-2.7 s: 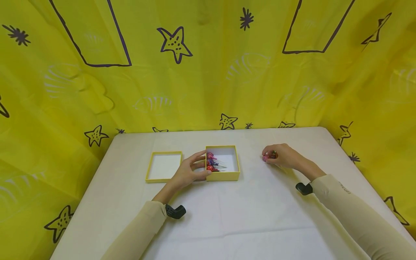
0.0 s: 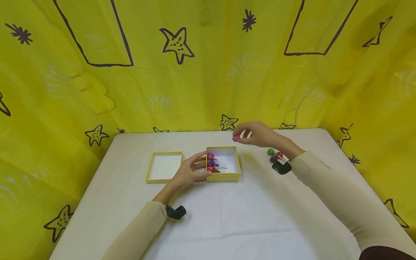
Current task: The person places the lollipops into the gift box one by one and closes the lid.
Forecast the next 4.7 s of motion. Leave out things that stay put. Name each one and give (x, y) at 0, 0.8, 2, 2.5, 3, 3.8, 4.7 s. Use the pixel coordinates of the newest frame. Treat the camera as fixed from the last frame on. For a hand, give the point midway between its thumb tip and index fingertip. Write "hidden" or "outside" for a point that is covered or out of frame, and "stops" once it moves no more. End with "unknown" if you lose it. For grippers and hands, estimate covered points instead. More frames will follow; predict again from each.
pink lollipop: (236, 138) (216, 149) (211, 155) stops
right hand: (238, 140) (219, 150) (213, 156) (214, 158) (214, 158) (217, 158) (221, 156)

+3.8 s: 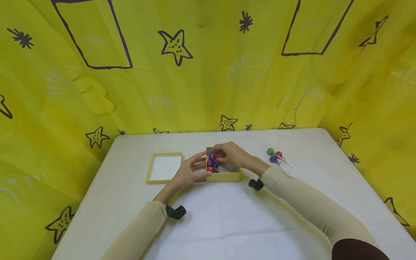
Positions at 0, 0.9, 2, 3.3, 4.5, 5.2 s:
purple lollipop: (273, 159) (273, 159) (273, 159) (273, 158) (267, 152) (252, 141)
right hand: (216, 158) (220, 156) (261, 150) (275, 161) (270, 154) (255, 143)

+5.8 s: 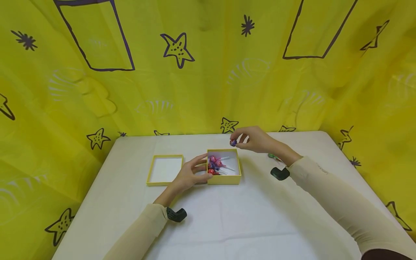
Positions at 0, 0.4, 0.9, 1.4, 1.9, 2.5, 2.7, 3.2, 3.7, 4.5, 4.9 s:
purple lollipop: (233, 142) (224, 146) (217, 155) (214, 160) stops
right hand: (236, 144) (227, 148) (219, 156) (216, 161) (216, 160) (217, 159) (219, 158) (227, 153) (233, 151) (260, 146) (271, 149)

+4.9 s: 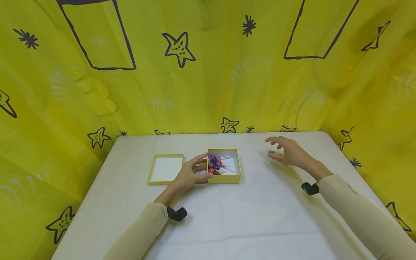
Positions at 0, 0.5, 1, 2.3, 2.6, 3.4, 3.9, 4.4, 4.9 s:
green lollipop: (272, 152) (272, 152) (272, 152) (272, 152) (271, 152) (256, 143) (242, 142) (229, 144) (224, 153)
right hand: (271, 149) (273, 151) (272, 155) (272, 155) (273, 153) (258, 145) (244, 144) (231, 147) (225, 157)

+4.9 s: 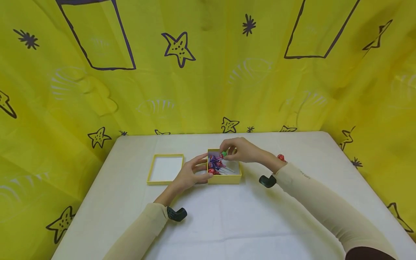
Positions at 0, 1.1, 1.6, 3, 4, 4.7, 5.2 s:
green lollipop: (224, 153) (221, 161) (220, 163) stops
right hand: (225, 157) (222, 164) (221, 165) (227, 156) (264, 150) (278, 154) (281, 155)

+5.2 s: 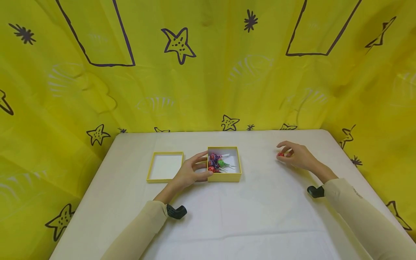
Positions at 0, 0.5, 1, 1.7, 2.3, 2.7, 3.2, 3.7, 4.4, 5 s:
red lollipop: (281, 155) (280, 155) (280, 155) (280, 154) (278, 150) (270, 142) (262, 135) (248, 136) (225, 148) (218, 162)
right hand: (281, 154) (282, 155) (282, 157) (282, 158) (280, 154) (273, 146) (265, 138) (251, 139) (228, 151) (222, 165)

